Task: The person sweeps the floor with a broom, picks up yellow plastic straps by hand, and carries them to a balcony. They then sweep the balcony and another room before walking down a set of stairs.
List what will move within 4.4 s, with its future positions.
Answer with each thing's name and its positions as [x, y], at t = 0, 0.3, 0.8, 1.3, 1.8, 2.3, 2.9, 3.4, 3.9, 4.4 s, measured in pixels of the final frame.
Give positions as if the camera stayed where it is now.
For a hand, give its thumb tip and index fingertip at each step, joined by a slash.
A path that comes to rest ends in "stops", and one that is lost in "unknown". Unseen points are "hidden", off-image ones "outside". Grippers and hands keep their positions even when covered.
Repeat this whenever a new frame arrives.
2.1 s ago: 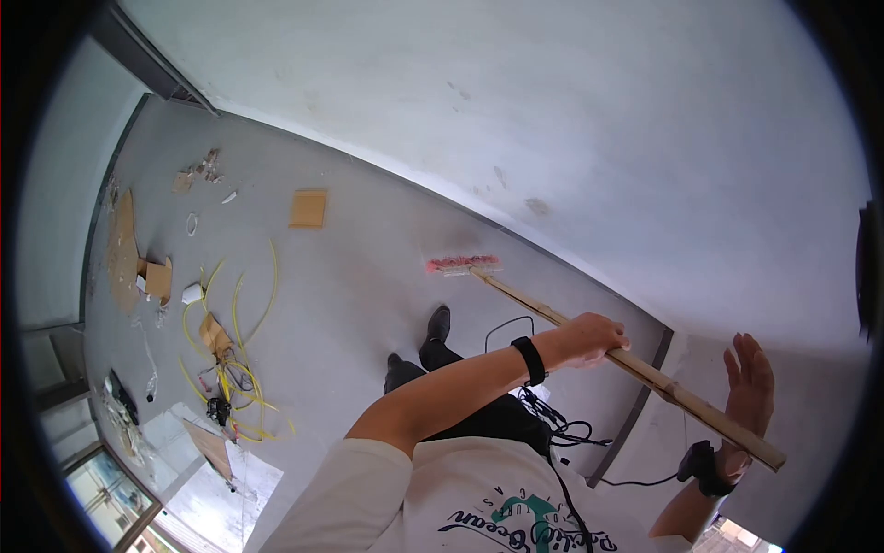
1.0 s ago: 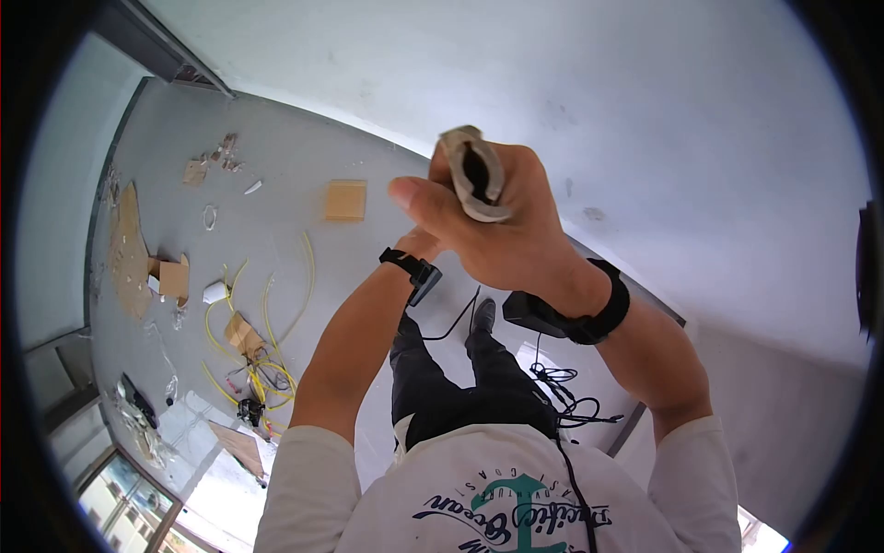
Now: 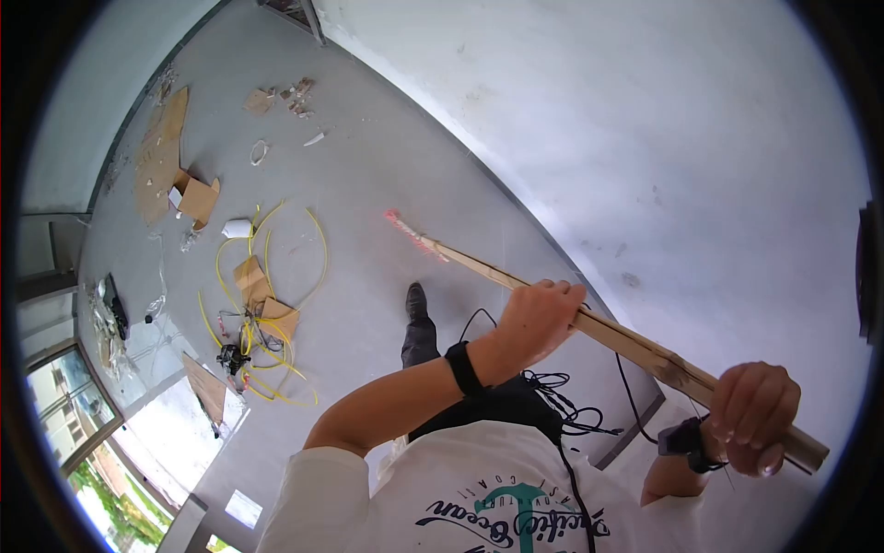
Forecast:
pink-bristled broom with wooden handle: [580, 318] [614, 307] [534, 315] [666, 390] [660, 369] [620, 330] [405, 292] [575, 237] [483, 113] [254, 35]
left hand: [570, 319]/[568, 303] [605, 314]/[605, 302] [506, 311]/[501, 304] [647, 401]/[655, 387] [645, 374]/[641, 366] [585, 331]/[581, 324] [418, 295]/[411, 291] [570, 263]/[570, 233] [510, 171]/[506, 163] [315, 57]/[311, 54]
right hand: [763, 468]/[749, 442] [677, 428]/[681, 418] [679, 408]/[657, 411] [775, 467]/[755, 478] [676, 387]/[682, 395] [724, 406]/[708, 406] [618, 348]/[608, 373] [856, 324]/[828, 339] [423, 19]/[465, 30] [177, 5]/outside

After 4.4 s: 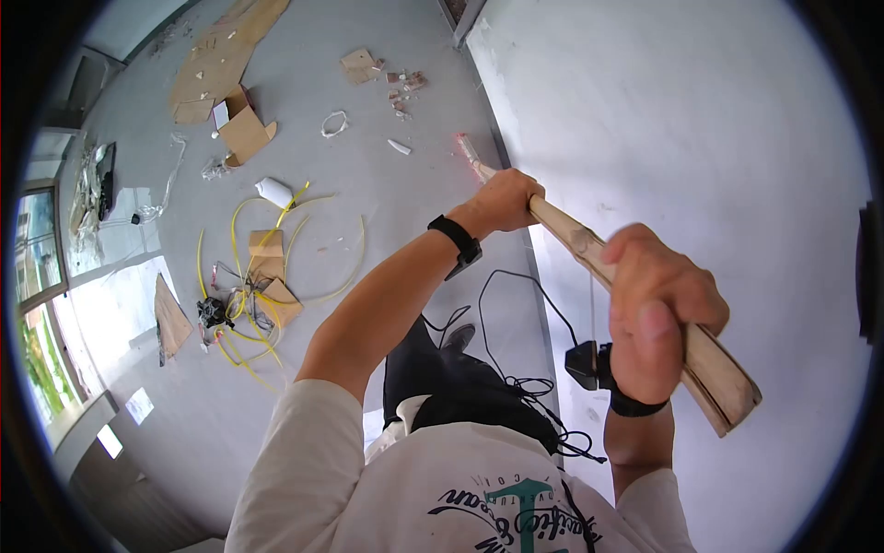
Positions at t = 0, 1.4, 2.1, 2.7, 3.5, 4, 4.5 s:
pink-bristled broom with wooden handle: [550, 217] [515, 151] [535, 217] [503, 217] [675, 356] [573, 392] [615, 454]
small white scrap: [399, 147] [399, 147] [251, 116] [235, 181] stops
left hand: [540, 216]/[538, 208] [529, 168]/[526, 164] [575, 233]/[569, 222] [489, 228]/[486, 218] [629, 307]/[627, 300] [517, 343]/[516, 326] [585, 404]/[586, 406]
right hand: [647, 303]/[664, 319] [631, 174]/[655, 199] unknown

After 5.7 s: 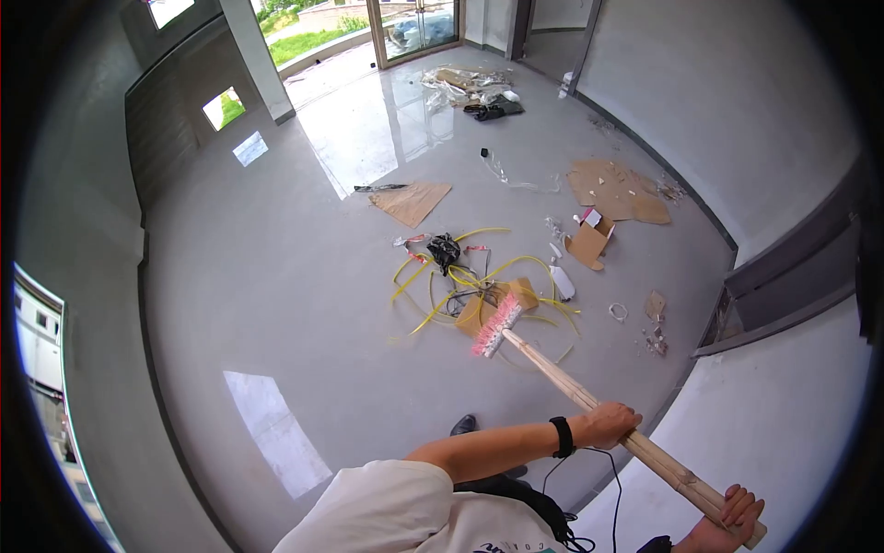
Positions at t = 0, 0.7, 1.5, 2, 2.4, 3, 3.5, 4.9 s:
pink-bristled broom with wooden handle: [615, 426] [623, 512] [598, 501] [520, 341] [512, 317] [541, 454] [506, 348] [569, 341]
bundle of yellow and black plastic straps: [463, 288] [463, 288] [463, 288] [445, 258] [421, 222] [450, 340] [383, 255] [391, 252]
small creased cardboard piece: [518, 293] [518, 293] [518, 293] [522, 250] [506, 211] stops
small black plastic bag: [443, 250] [443, 250] [443, 250] [442, 240] [406, 188] [401, 167] stops
triangular cardboard sheet: [412, 202] [412, 202] [412, 202] [412, 202] [401, 204] [417, 220] [413, 220] [405, 196]
left hand: [622, 438]/[626, 428] [443, 413]/[439, 415] [419, 466]/[415, 466] [336, 508]/[337, 510] [347, 499]/[347, 500] [353, 515]/[353, 516] [336, 505]/[336, 504] [318, 378]/[318, 382]
right hand: [759, 520]/[745, 518] outside outside [570, 411]/[578, 429] [573, 395]/[582, 414] [602, 539]/[608, 551] [570, 425]/[572, 448] [677, 400]/[690, 412]

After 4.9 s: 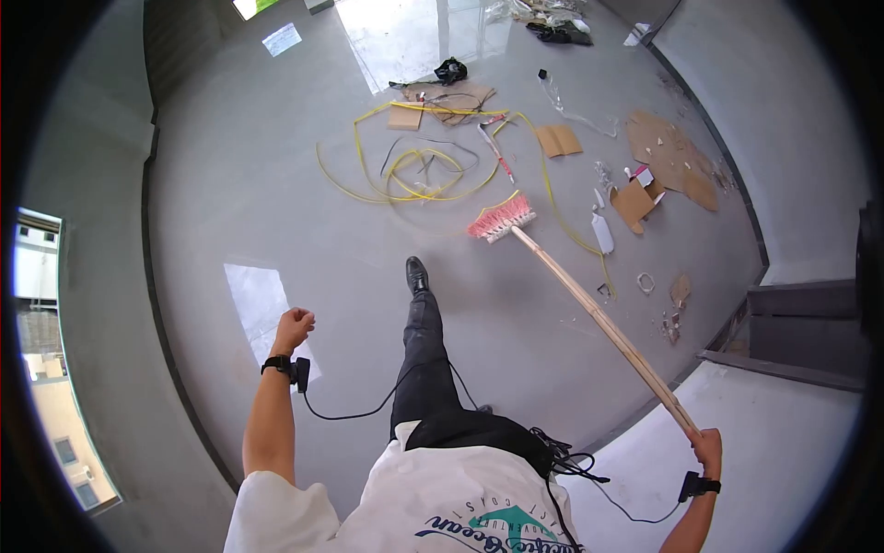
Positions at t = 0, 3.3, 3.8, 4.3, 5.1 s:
pink-bristled broom with wooden handle: [604, 322] [568, 210] hidden hidden [563, 103]
bundle of yellow and black plastic straps: [421, 169] [399, 47] hidden hidden outside
left hand: [311, 315]/[311, 318] [396, 76]/[392, 83] unknown
right hand: [689, 431]/[694, 447] [705, 155]/[725, 157] unknown

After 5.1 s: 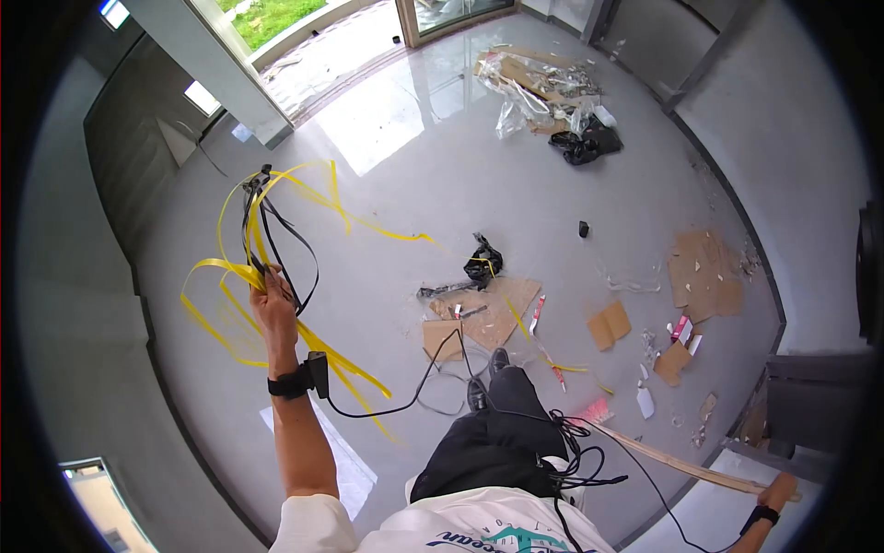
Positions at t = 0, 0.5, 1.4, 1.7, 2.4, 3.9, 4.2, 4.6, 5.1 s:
pink-bristled broom with wooden handle: [677, 463] [679, 361] outside outside outside hidden outside outside outside
bundle of yellow and black plastic straps: [265, 270] [268, 157] [277, 76] [286, 35] [274, 3] hidden outside stops
left hand: [267, 270]/[279, 269] [255, 114]/[263, 117] [255, 19]/[259, 20] outside outside unknown
right hand: [766, 500]/[777, 491] [790, 340]/[803, 326] outside outside outside unknown

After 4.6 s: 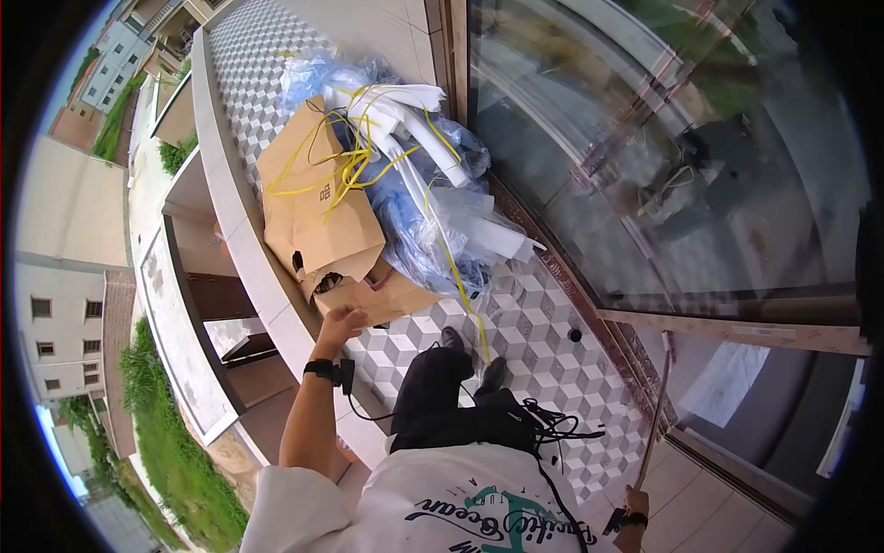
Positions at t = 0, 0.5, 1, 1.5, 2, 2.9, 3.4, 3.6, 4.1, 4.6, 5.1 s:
pink-bristled broom with wooden handle: [656, 415] [633, 381] [619, 374] [619, 314] [581, 314] [504, 251] [431, 274] [406, 286] [465, 329] [345, 330] [411, 379]
small black pipe cap: [575, 335] [575, 335] [575, 335] [575, 335] [575, 335] [575, 335] [575, 335] [575, 335] [575, 335] [450, 275] [428, 267]
left hand: [355, 308]/[359, 308] [247, 358]/[252, 359] [206, 323]/[211, 322] [267, 156]/[270, 162] [226, 214]/[230, 218] [194, 149]/[196, 154] [284, 60]/[286, 63] [284, 104]/[286, 109] [283, 124]/[284, 129] [315, 162]/[310, 164] [422, 177]/[421, 178]
right hand: [628, 486]/[627, 499] [599, 442]/[599, 441] [579, 418]/[580, 415] [539, 351]/[542, 348] [527, 345]/[532, 340] [455, 273]/[447, 280] [372, 281]/[360, 288] [346, 287]/[333, 296] [404, 331]/[398, 346] [246, 354]/[254, 366] [283, 376]/[293, 394]

